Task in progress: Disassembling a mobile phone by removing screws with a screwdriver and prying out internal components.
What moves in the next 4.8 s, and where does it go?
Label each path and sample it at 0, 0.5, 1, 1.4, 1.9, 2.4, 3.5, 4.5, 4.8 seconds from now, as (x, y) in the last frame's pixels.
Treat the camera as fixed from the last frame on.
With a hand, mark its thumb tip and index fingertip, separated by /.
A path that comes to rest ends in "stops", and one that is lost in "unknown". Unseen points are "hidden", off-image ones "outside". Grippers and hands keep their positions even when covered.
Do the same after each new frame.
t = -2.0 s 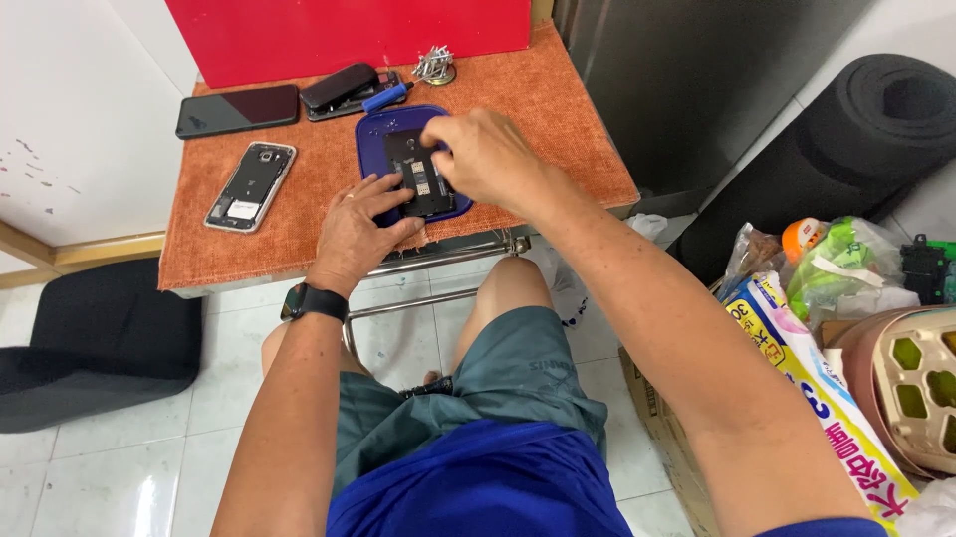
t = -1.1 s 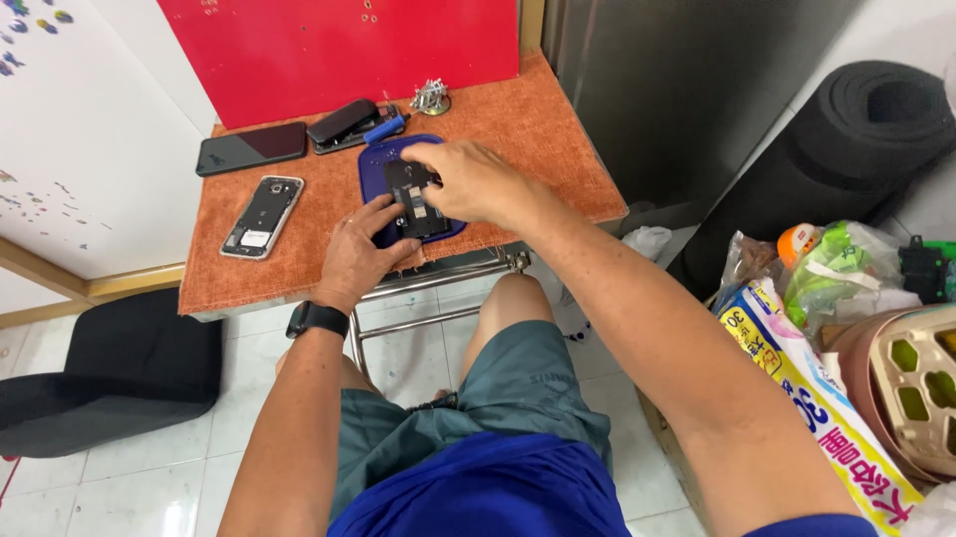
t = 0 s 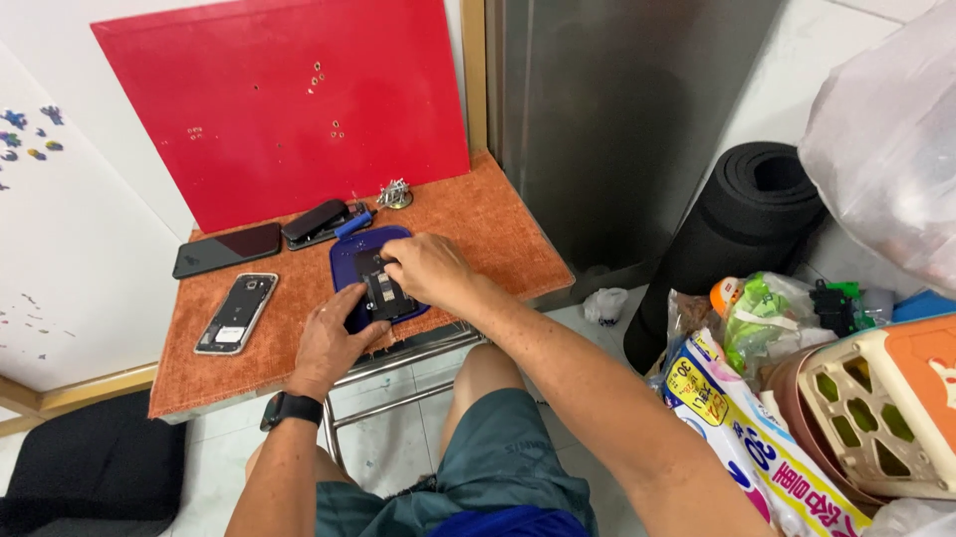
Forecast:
left hand: (388, 327)/(364, 285) (388, 324)/(369, 291) (384, 319)/(369, 288) (384, 317)/(369, 288) (383, 317)/(369, 289) (385, 315)/(370, 287) (386, 322)/(378, 295) (381, 318)/(378, 300) (377, 317)/(377, 302)
right hand: (393, 268)/(379, 257) (395, 261)/(377, 249) (394, 262)/(373, 240) (394, 266)/(368, 239) (385, 262)/(371, 237) (382, 264)/(362, 246) (397, 262)/(381, 252) (395, 254)/(375, 249) (392, 255)/(376, 241)

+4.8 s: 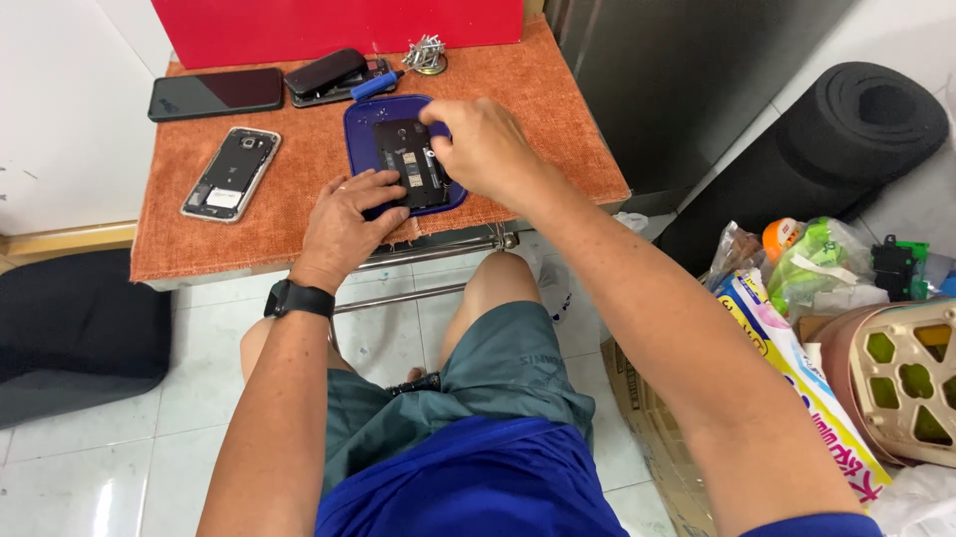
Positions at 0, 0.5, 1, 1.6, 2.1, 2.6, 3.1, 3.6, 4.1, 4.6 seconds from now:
left hand: (404, 211)/(405, 193) (406, 212)/(406, 194) (405, 211)/(404, 195) (404, 210)/(404, 193) (408, 216)/(401, 175) (412, 219)/(400, 169) (411, 221)/(401, 185) (402, 216)/(396, 188) (429, 210)/(426, 180) (420, 220)/(420, 187)
right hand: (439, 135)/(418, 114) (450, 146)/(404, 122) (438, 137)/(431, 126) (435, 129)/(411, 124) (440, 147)/(405, 133) (437, 144)/(403, 132) (436, 142)/(418, 133) (439, 167)/(391, 129) (309, 167)/(250, 125) (446, 153)/(427, 120)

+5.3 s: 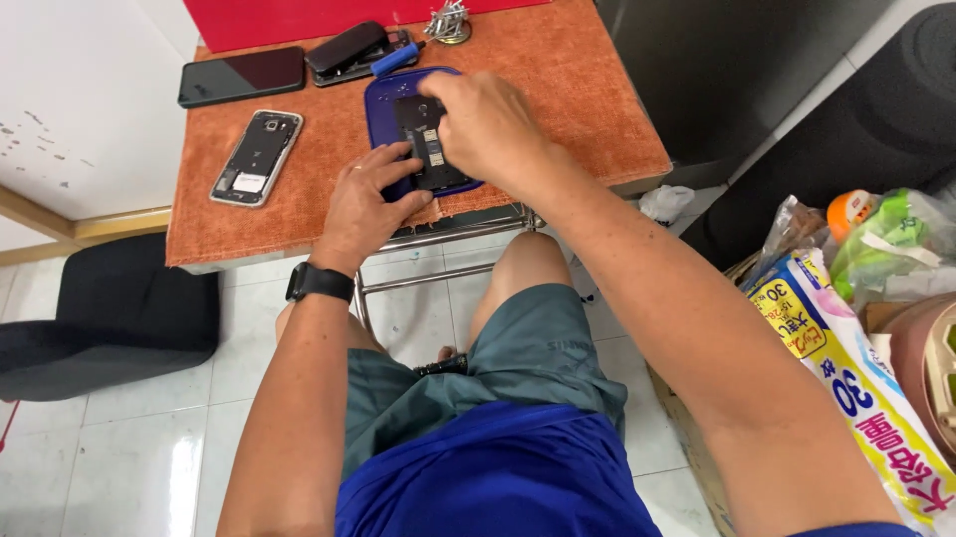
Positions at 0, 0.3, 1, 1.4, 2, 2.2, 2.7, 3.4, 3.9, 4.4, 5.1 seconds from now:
black precision screwdriver: hidden hidden hidden hidden (441, 123) (442, 126) (443, 134) hidden hidden (451, 104) (443, 111)
left hand: (428, 193)/(421, 163) (425, 194)/(419, 163) (446, 196)/(434, 159) (443, 195)/(435, 154) (437, 188)/(431, 151) (438, 190)/(432, 152) (405, 192)/(402, 182) (394, 119)/(394, 100) (439, 171)/(433, 145) (438, 170)/(432, 145) (444, 186)/(436, 145)
right hand: (448, 114)/(424, 91) (446, 112)/(436, 95) (453, 128)/(424, 106) (460, 121)/(432, 107) (453, 136)/(418, 116) (452, 136)/(414, 116) (461, 135)/(424, 111) (460, 130)/(411, 98) (454, 120)/(437, 93) (455, 119)/(434, 92) (458, 127)/(429, 108)

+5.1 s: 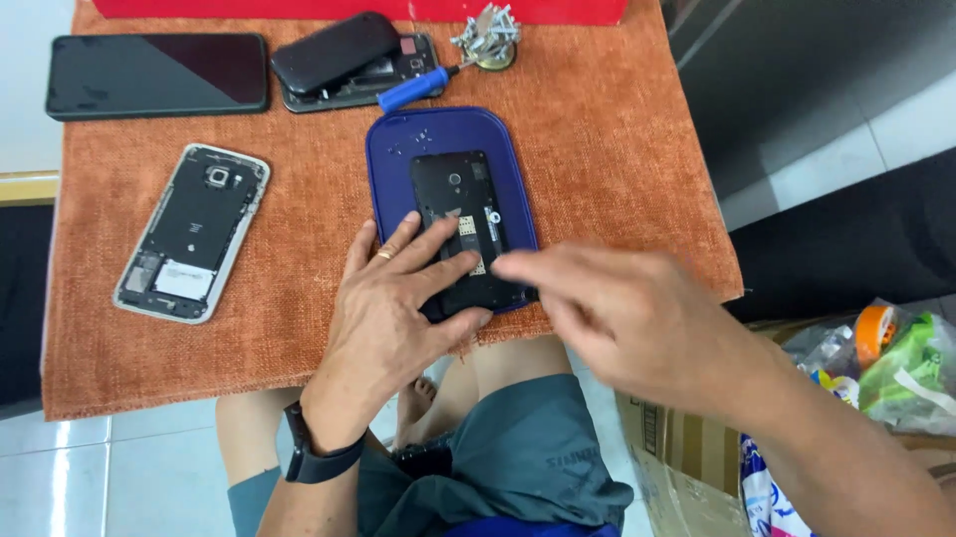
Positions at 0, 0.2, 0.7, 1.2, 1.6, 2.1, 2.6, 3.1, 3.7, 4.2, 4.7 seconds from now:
black precision screwdriver: (526, 276) (523, 280) (523, 297) hidden hidden hidden hidden (536, 266) (554, 273) (557, 283) (562, 288)
right hand: (543, 298)/(504, 268) (534, 296)/(508, 260) (533, 300)/(482, 254) (531, 291)/(488, 258) (534, 290)/(477, 261) (544, 292)/(492, 262) (538, 285)/(503, 260) (539, 290)/(506, 248) (532, 285)/(506, 243) (544, 289)/(499, 242) (555, 292)/(507, 237)

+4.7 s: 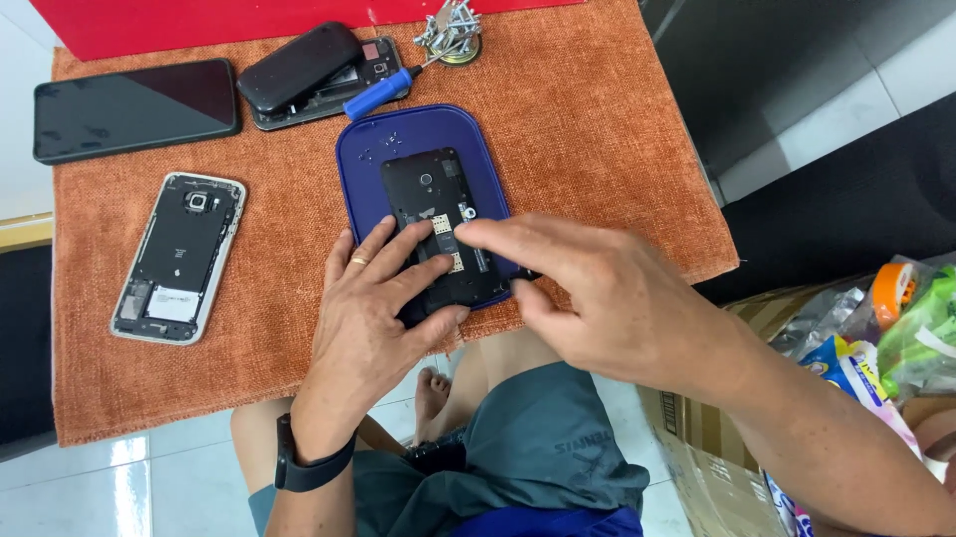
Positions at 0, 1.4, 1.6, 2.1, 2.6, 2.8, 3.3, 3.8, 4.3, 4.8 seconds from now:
black precision screwdriver: (526, 274) (537, 167) (504, 123) (535, 63) (566, 93) (555, 67) (499, 57) (496, 64) stops
left hand: (459, 317)/(450, 262) (445, 233)/(422, 175) (427, 189)/(409, 129) (375, 129)/(360, 149) (404, 234)/(391, 206) (409, 241)/(400, 219) (402, 239)/(395, 222) stops
right hand: (521, 279)/(463, 229) (503, 175)/(489, 106) (480, 124)/(471, 56) (532, 50)/(535, 14) (580, 105)/(584, 102) (567, 79)/(572, 102) (507, 72)/(514, 94) (494, 86)/(504, 87) (496, 82)/(503, 98) (483, 93)/(503, 98)

